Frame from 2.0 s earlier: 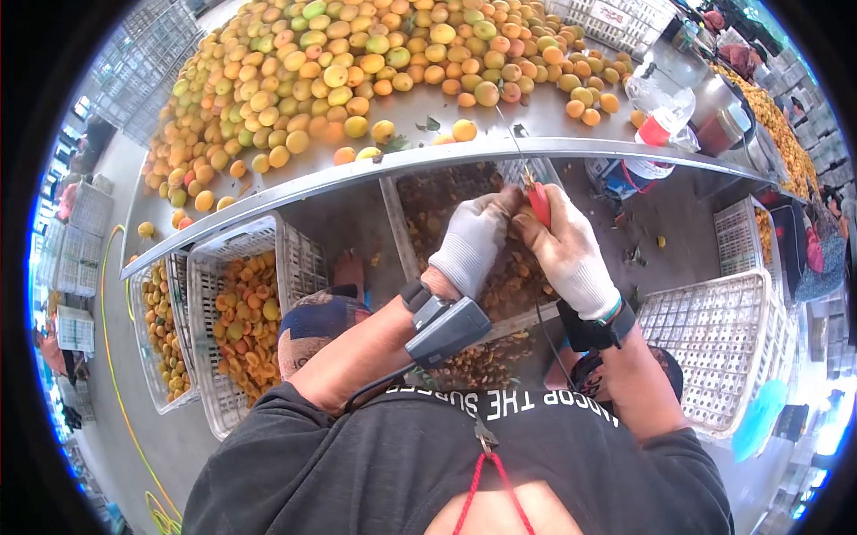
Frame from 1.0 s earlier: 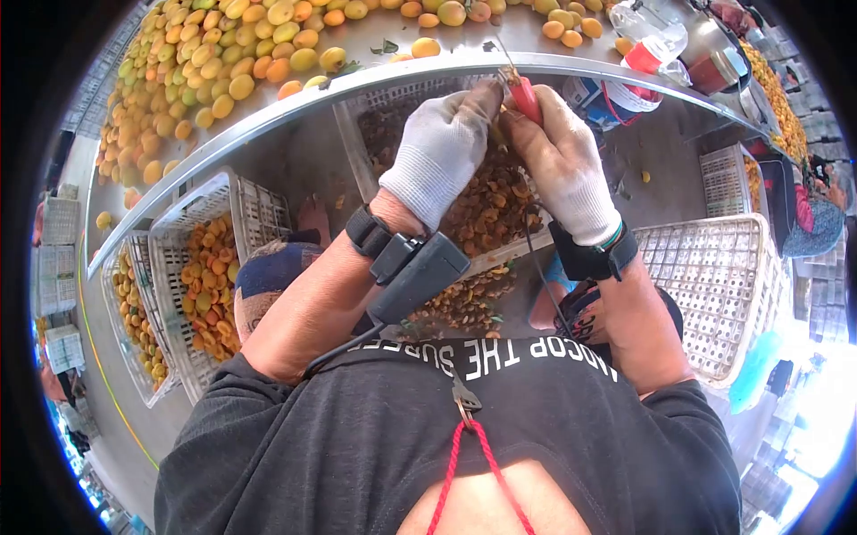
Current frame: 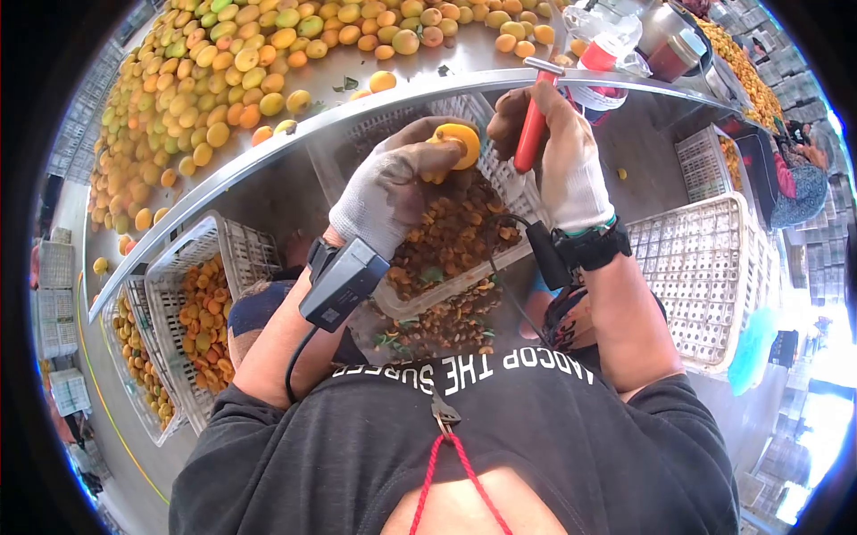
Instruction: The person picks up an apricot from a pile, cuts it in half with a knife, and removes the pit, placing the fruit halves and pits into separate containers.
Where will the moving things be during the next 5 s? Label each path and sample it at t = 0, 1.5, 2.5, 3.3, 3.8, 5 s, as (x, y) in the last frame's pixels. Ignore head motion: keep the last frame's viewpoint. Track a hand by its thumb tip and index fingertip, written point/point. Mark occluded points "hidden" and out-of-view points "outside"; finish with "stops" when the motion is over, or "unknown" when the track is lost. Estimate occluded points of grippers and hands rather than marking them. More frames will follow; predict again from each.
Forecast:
red-handled curved knife: (538, 100) (525, 101) (591, 148) (565, 144) (605, 131) (618, 138)
yellow apricot, cut in halves: (455, 146) (428, 115) (450, 130) (470, 139) (468, 156) (454, 135)
left hand: (452, 145)/(469, 131) (433, 125)/(441, 102) (466, 147)/(466, 122) (468, 153)/(489, 129) (469, 141)/(488, 135) (472, 146)/(486, 127)
right hand: (546, 86)/(506, 110) (510, 104)/(492, 123) (543, 99)/(515, 132) (568, 100)/(569, 138) (560, 86)/(550, 145) (585, 86)/(557, 123)

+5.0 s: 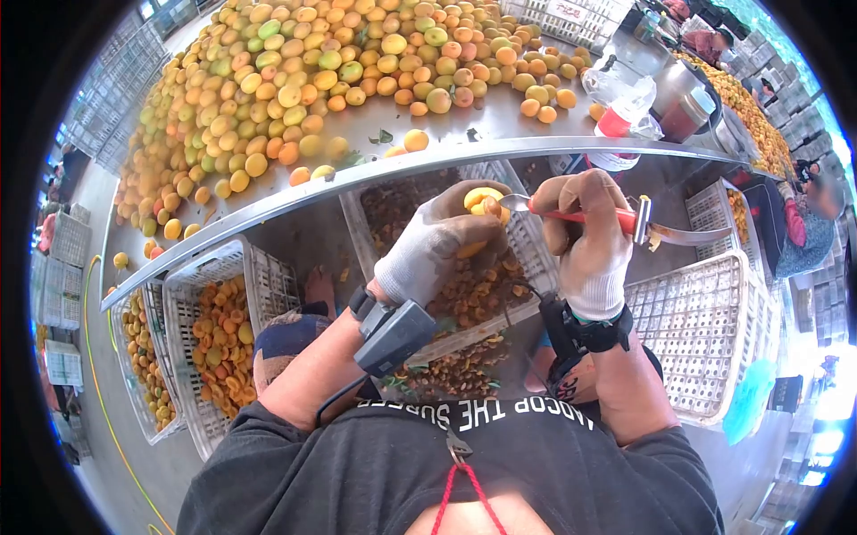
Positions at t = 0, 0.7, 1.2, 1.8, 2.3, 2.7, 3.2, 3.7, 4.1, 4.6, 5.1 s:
red-handled curved knife: (621, 221) (615, 208) (574, 223) (596, 204) (497, 188) (473, 193) (472, 216) (505, 226) (506, 220) (477, 202) (479, 203)
yellow apricot, cut in halves: (482, 209) (489, 214) (491, 211) (459, 204) (328, 198) (120, 279) hidden hidden hidden hidden hidden
orange apricot: (300, 177) (300, 177) (300, 177) (300, 177) (300, 177) (300, 177) (300, 177) (353, 171) (420, 168) (428, 164) (438, 161)
left hand: (497, 221)/(509, 202) (496, 229)/(514, 208) (496, 217)/(517, 202) (433, 167)/(477, 179) (308, 173)/(338, 166) (120, 272)/(118, 261) (243, 194)/(244, 181) (311, 165)/(314, 159) (407, 170)/(419, 141) (420, 175)/(431, 141) (443, 174)/(440, 138)
right hand: (597, 174)/(571, 205) (585, 170)/(576, 216) (570, 183)/(569, 212) (548, 179)/(540, 192) (486, 192)/(496, 191) (468, 205)/(482, 206) (451, 236)/(474, 235) (481, 239)/(501, 237) (474, 229)/(485, 232) (468, 215)/(480, 222) (486, 225)/(480, 219)

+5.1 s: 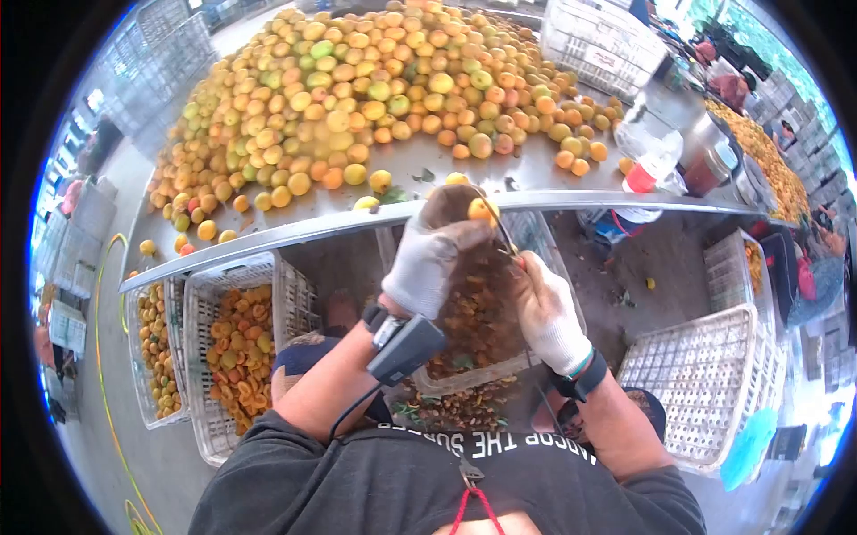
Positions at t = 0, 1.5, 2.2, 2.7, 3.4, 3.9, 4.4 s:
red-handled curved knife: (516, 254) hidden (756, 470) (774, 466) hidden hidden hidden
orange apricot: (482, 211) hidden (792, 454) (802, 456) hidden hidden outside
left hand: (489, 227)/(487, 190) outside/(391, 534) unknown
right hand: (520, 275)/(515, 269) outside (752, 480)/(749, 469) (763, 478)/(772, 464) unknown

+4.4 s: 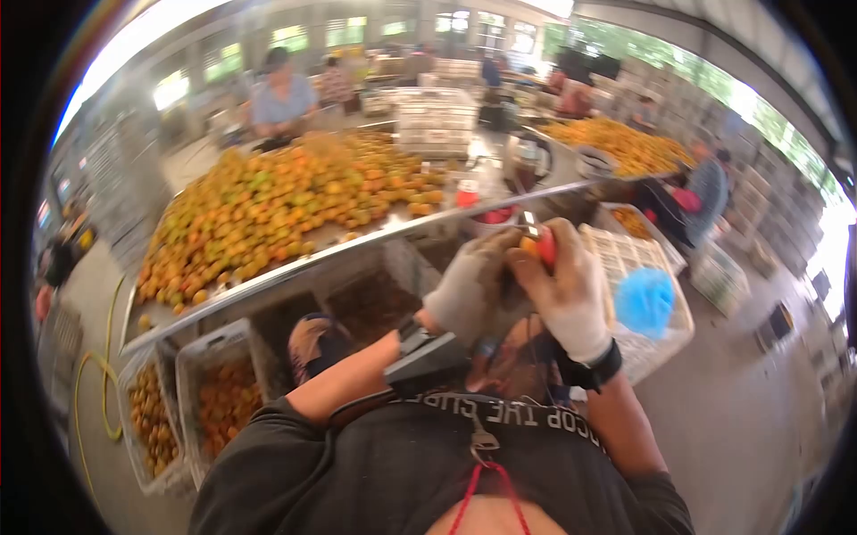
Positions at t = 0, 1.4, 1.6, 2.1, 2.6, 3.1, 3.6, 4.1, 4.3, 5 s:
red-handled curved knife: (541, 241) (445, 232) (436, 240) (426, 225) (473, 174) (500, 171) (532, 130) (485, 111) (397, 206) (341, 226)
orange apricot: (529, 249) (427, 242) (421, 245) (405, 250) (391, 254) (390, 262) (347, 257) (309, 232) (308, 233) (307, 251)
left hand: (528, 260)/(545, 243) (421, 238)/(430, 238) (419, 241)/(427, 242) (400, 232)/(416, 233) (390, 239)/(403, 237) (387, 236)/(402, 242) (347, 238)/(356, 219) (302, 212)/(309, 205) (300, 217)/(307, 213) (299, 236)/(307, 232)
right hand: (518, 253)/(540, 243) (441, 240)/(437, 226) (441, 255)/(431, 238) (416, 236)/(424, 232) (452, 189)/(447, 193) (489, 170)/(484, 178) (527, 140)/(528, 146) (481, 118)/(484, 122) (400, 207)/(404, 208) (343, 233)/(344, 227)

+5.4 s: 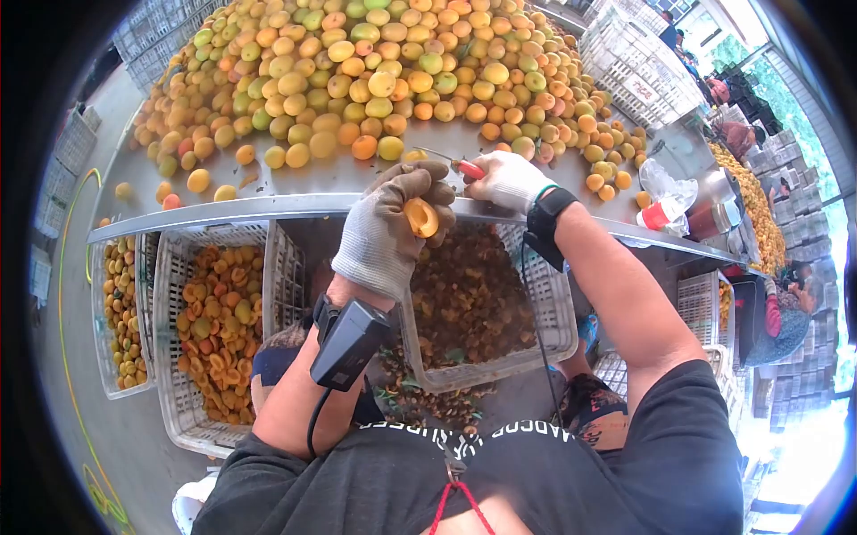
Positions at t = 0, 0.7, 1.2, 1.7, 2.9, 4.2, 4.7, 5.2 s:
red-handled curved knife: (466, 169) (550, 146) (565, 198) (544, 275) (540, 288) (551, 267) (686, 266) (802, 311)
orange apricot: (420, 217) (468, 246) (481, 277) (482, 278) hidden hidden (462, 261) (562, 447)
orange apricot with red blush: (504, 181) (510, 168) (512, 214) (514, 209) (516, 217) (528, 210) (480, 192) (619, 365)
left hand: (415, 173)/(438, 170) (481, 193)/(492, 182) (508, 228)/(524, 201) (515, 241)/(520, 189) (522, 245)/(527, 206) (532, 236)/(542, 237) (485, 202)/(499, 212) (641, 430)/(639, 367)
right hand: (467, 191)/(475, 179) (531, 166)/(513, 184) (541, 222)/(534, 218) (533, 296)/(539, 289) (537, 314)/(534, 293) (543, 299)/(541, 281) (687, 288)/(660, 293) (810, 289)/(800, 326)

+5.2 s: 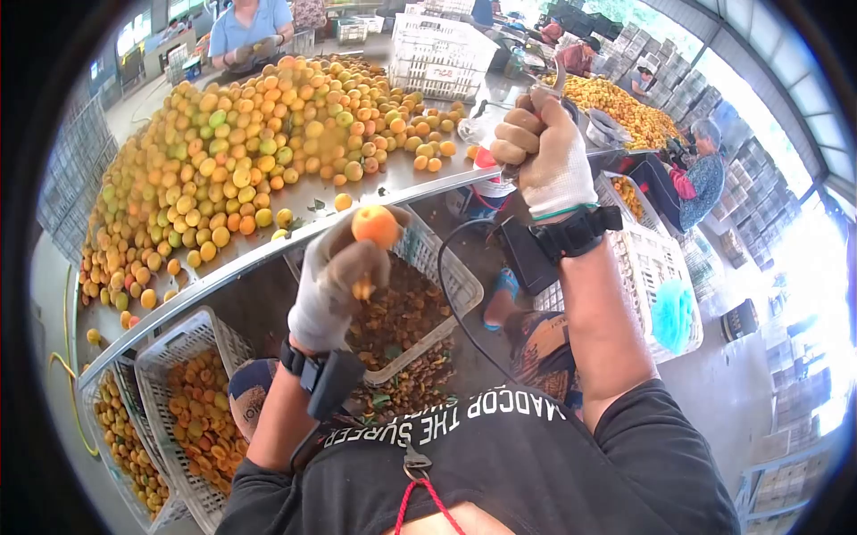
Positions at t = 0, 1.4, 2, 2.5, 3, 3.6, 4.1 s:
red-handled curved knife: (538, 104) (588, 169) (502, 249) (497, 243) (548, 246) (514, 226) (520, 223)
orange apricot with red blush: (375, 227) (544, 326) (469, 280) hidden hidden hidden (481, 268)
left hand: (376, 238)/(399, 224) (552, 356)/(545, 320) (487, 309)/(480, 271) (479, 308)/(482, 249) (503, 303)/(504, 246) (484, 278)/(490, 229) (496, 293)/(489, 230)
right hand: (535, 87)/(544, 113) (591, 154)/(590, 177) (491, 272)/(479, 270) (475, 267)/(470, 261) (523, 242)/(492, 268) (485, 233)/(470, 249) (510, 229)/(480, 251)

